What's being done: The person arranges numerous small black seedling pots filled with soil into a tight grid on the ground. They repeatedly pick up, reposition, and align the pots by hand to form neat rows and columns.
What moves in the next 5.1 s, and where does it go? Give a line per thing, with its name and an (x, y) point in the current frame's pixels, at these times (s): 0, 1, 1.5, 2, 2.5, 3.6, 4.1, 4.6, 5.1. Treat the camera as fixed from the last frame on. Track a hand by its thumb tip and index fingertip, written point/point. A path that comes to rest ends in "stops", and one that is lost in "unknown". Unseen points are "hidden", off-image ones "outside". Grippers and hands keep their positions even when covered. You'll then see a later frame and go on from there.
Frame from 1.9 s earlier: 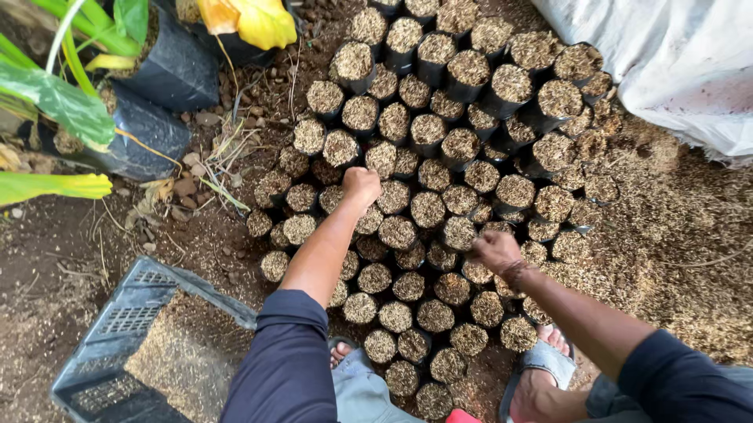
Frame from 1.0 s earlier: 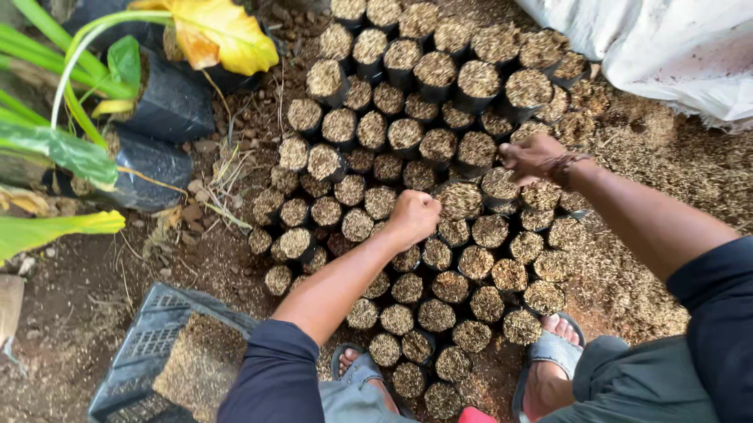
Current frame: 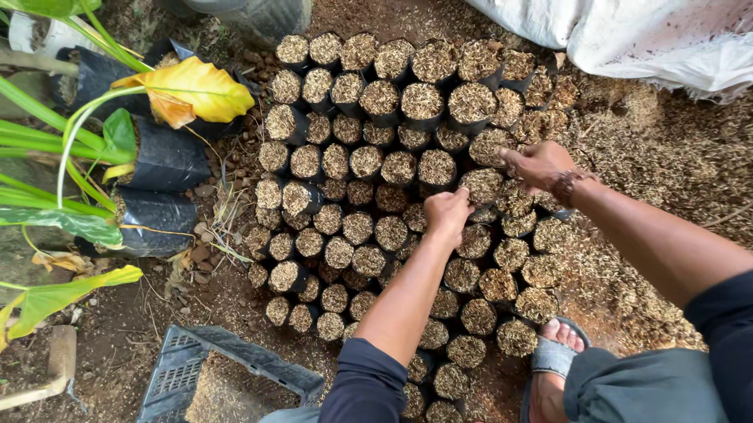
black soil-filled seedling pot: (480, 187) (469, 198) stops
black soil-filled seedling pot: (411, 401) (411, 401) (411, 401) (394, 376) (401, 396) (299, 127) (300, 119) (300, 122) (300, 125)
black soil-filled seedling pot: (452, 382) (452, 382) (452, 382) (433, 361) (438, 370) (336, 126) stops
black soil-filled seedling pot: (444, 414) (444, 414) (444, 414) (444, 414) (444, 414) (444, 414) (444, 414) (444, 414) outside
left hand: (466, 192)/(466, 201) (369, 204)/(365, 217) (385, 358)/(373, 358) (388, 389)/(385, 387) (385, 399)/(383, 400) (290, 139)/(290, 147) (309, 127)/(305, 141) (323, 191)/(314, 205) (390, 405)/(387, 402)
right hand: (504, 154)/(518, 177) (481, 198)/(514, 209) (425, 361)/(440, 356) (445, 376)/(454, 389) (442, 361)/(452, 370) (349, 132)/(349, 143) (346, 137)/(348, 146) (373, 204)/(379, 214) outside/(462, 415)

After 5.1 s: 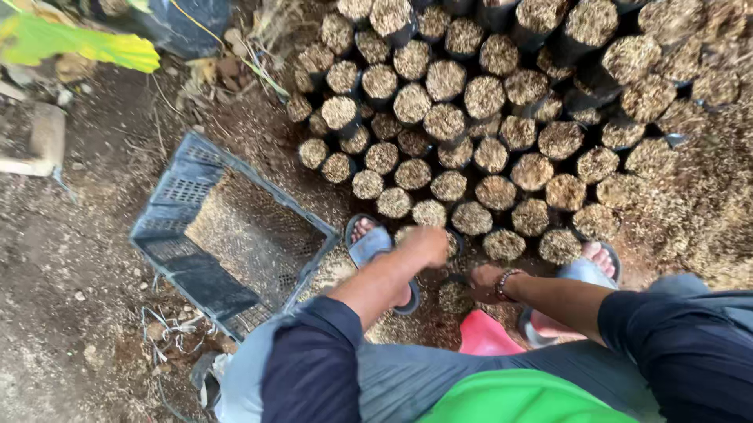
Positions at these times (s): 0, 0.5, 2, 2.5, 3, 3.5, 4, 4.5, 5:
black soil-filled seedling pot: (455, 295) (489, 134) outside stops
black soil-filled seedling pot: (447, 244) (435, 237) outside outside outside stops
black soil-filled seedling pot: (504, 244) (504, 244) (504, 244) (504, 244) (504, 244) (507, 228) outside outside outside
left hand: (434, 254)/(430, 252) (441, 257)/(440, 264) outside outside (497, 222)/(474, 235) (489, 231)/(482, 243) (622, 1)/(622, 19) outside outside
right hand: (469, 290)/(482, 284) (515, 134)/(517, 135) outside outside (584, 214)/(595, 218) (566, 231)/(572, 234) (579, 211)/(584, 222) outside (679, 4)/outside

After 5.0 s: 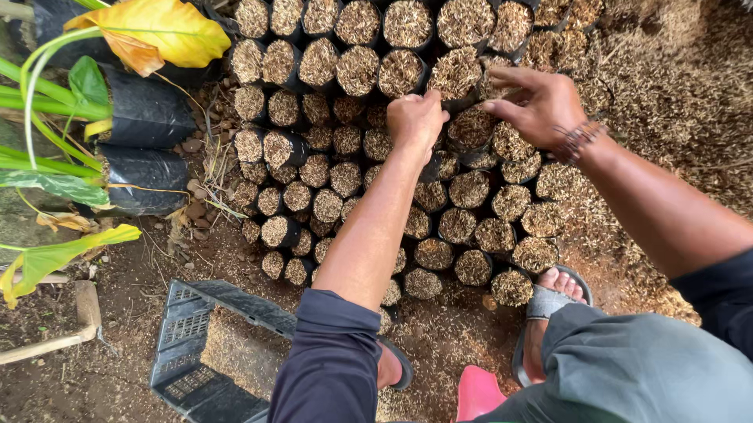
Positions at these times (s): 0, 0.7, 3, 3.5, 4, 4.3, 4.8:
black soil-filled seedling pot: (455, 75) (449, 90) stops
black soil-filled seedling pot: (473, 267) (473, 267) (473, 267) (473, 267) (456, 284) (398, 194) outside
black soil-filled seedling pot: (422, 283) (422, 283) (422, 283) (422, 283) (421, 288) (433, 292) (399, 223)
left hand: (438, 94)/(437, 109) (500, 305)/(493, 315) unknown
right hand: (493, 109)/(494, 84) (554, 258)/(561, 255) unknown

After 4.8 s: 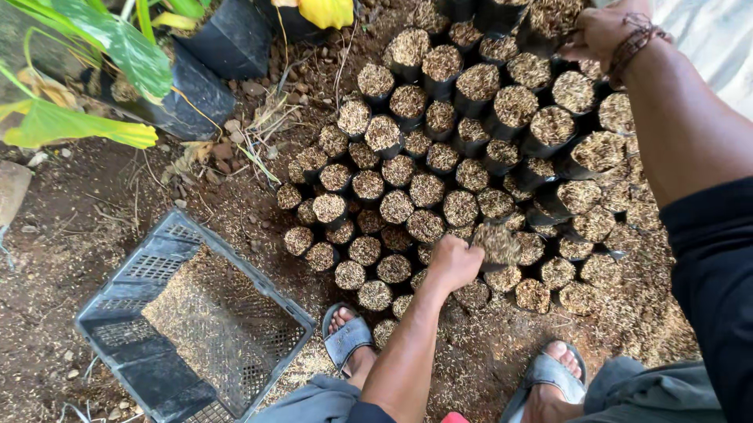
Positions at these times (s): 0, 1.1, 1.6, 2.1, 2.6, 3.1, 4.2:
black soil-filled seedling pot: (497, 244) (591, 102) (588, 34) hidden hidden hidden hidden
black soil-filled seedling pot: (404, 307) (404, 307) (404, 307) (404, 307) (415, 315) (529, 183) hidden
left hand: (475, 255)/(470, 270) (565, 111)/(549, 136) (392, 152)/(389, 162) (387, 234)/(378, 237) (411, 245)/(405, 232) (426, 221)/(422, 212) (412, 230)/(405, 230)
right hand: (569, 36)/(580, 36) (626, 109)/(621, 124) (612, 36)/(622, 52) (492, 243)/(482, 239) (433, 320)/(434, 328) (561, 185)/(557, 196) (543, 161)/(537, 175)

